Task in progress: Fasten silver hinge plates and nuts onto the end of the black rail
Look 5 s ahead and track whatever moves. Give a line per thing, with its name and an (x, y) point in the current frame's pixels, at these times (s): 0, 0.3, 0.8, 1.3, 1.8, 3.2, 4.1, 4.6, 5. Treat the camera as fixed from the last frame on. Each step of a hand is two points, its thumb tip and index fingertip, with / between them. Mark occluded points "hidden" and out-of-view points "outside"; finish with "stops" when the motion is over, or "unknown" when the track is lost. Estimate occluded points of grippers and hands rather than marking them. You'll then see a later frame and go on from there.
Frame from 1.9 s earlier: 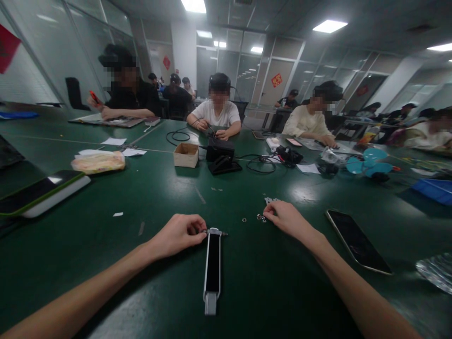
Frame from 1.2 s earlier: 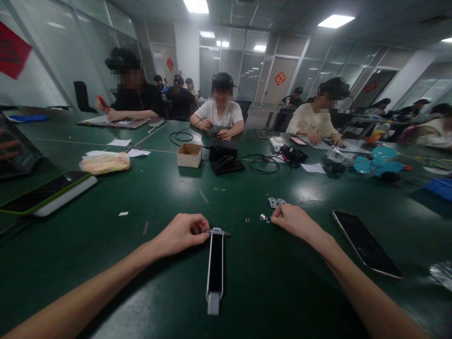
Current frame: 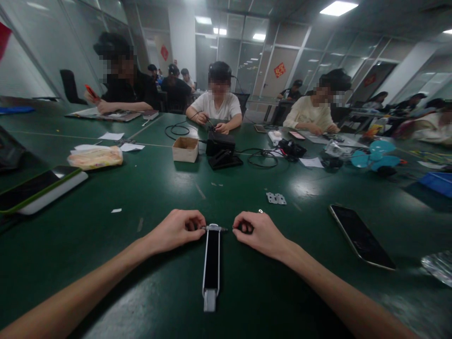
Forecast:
black rail with silver frame: (212, 264) (211, 265) (213, 266) (212, 267) (212, 267) (210, 263) (211, 260) (217, 251) (220, 251)
small silver nut: (233, 230) (230, 230) (223, 229) (226, 230) (224, 230) hidden hidden hidden hidden
right hand: (236, 232)/(234, 230) (234, 234)/(226, 224) (232, 237)/(222, 229) (231, 235)/(226, 229) (228, 235)/(225, 231) (266, 209)/(261, 209) (260, 215)/(258, 217) (254, 211)/(252, 214) (227, 237)/(223, 241)

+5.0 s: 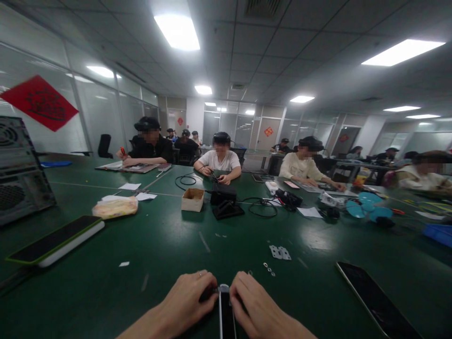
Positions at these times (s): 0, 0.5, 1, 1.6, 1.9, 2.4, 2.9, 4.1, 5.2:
black rail with silver frame: (227, 320) (229, 325) outside stops
small silver nut: hidden (226, 290) (228, 289) (246, 294) (246, 294) (246, 294) (246, 294) (246, 294) hidden
left hand: (213, 294)/(216, 292) (217, 292)/(225, 277) (222, 293)/(225, 293) (209, 281)/(214, 282) (203, 267)/(207, 269) (210, 283)/(211, 286) (213, 285)/(216, 288) stops
right hand: (235, 297)/(231, 302) (230, 291)/(229, 298) (232, 296)/(226, 298) (248, 281)/(245, 282) (256, 274)/(253, 277) (248, 297)/(245, 292) (243, 296)/(241, 294) (241, 295)/(239, 291) (242, 297)/(241, 295)

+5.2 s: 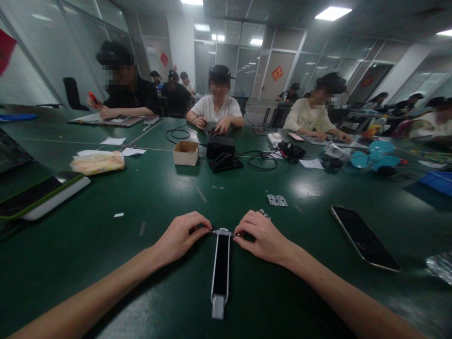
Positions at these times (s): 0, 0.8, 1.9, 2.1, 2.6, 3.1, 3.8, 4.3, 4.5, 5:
black rail with silver frame: (221, 268) (222, 269) (222, 272) (222, 272) (219, 271) (218, 273) (215, 266) (212, 267) stops

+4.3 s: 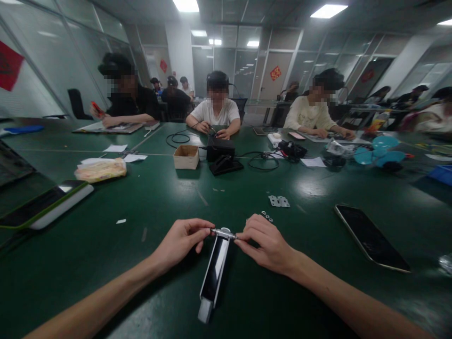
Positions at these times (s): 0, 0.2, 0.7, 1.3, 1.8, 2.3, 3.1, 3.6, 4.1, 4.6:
left hand: (212, 230)/(216, 230) (213, 231)/(216, 231) (213, 232)/(218, 232) (213, 232)/(217, 230) (212, 233)/(217, 229) (213, 234)/(216, 232) (217, 232)/(212, 245) stops

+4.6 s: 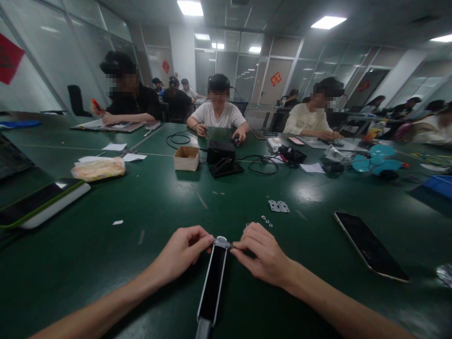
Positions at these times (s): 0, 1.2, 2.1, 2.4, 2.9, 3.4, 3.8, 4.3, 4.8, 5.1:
black rail with silver frame: (213, 286) (224, 282) stops
left hand: (217, 238)/(212, 249) (211, 246)/(212, 244) stops
right hand: (235, 249)/(235, 253) (234, 246)/(232, 243) (234, 246)/(232, 244) (234, 245)/(232, 244) (244, 244)/(240, 242) (245, 248)/(240, 245) (245, 247)/(243, 247) (246, 253)/(246, 252) (241, 245)/(235, 245) (240, 243)/(232, 242)

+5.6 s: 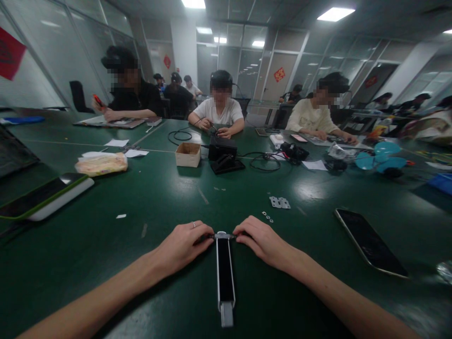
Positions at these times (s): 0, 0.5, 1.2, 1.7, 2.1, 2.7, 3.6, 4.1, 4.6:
silver hinge plate: (284, 202) (284, 202) (284, 202) (284, 202) (284, 202) (284, 202) (280, 201) (287, 201) (245, 221)
right hand: (240, 238)/(234, 237) (236, 241)/(232, 238) (233, 244)/(230, 237) (233, 242)/(231, 238) (233, 242)/(231, 238) (231, 243)/(228, 238) (280, 201)/(283, 206) (284, 198)/(285, 205) (248, 215)/(246, 220)

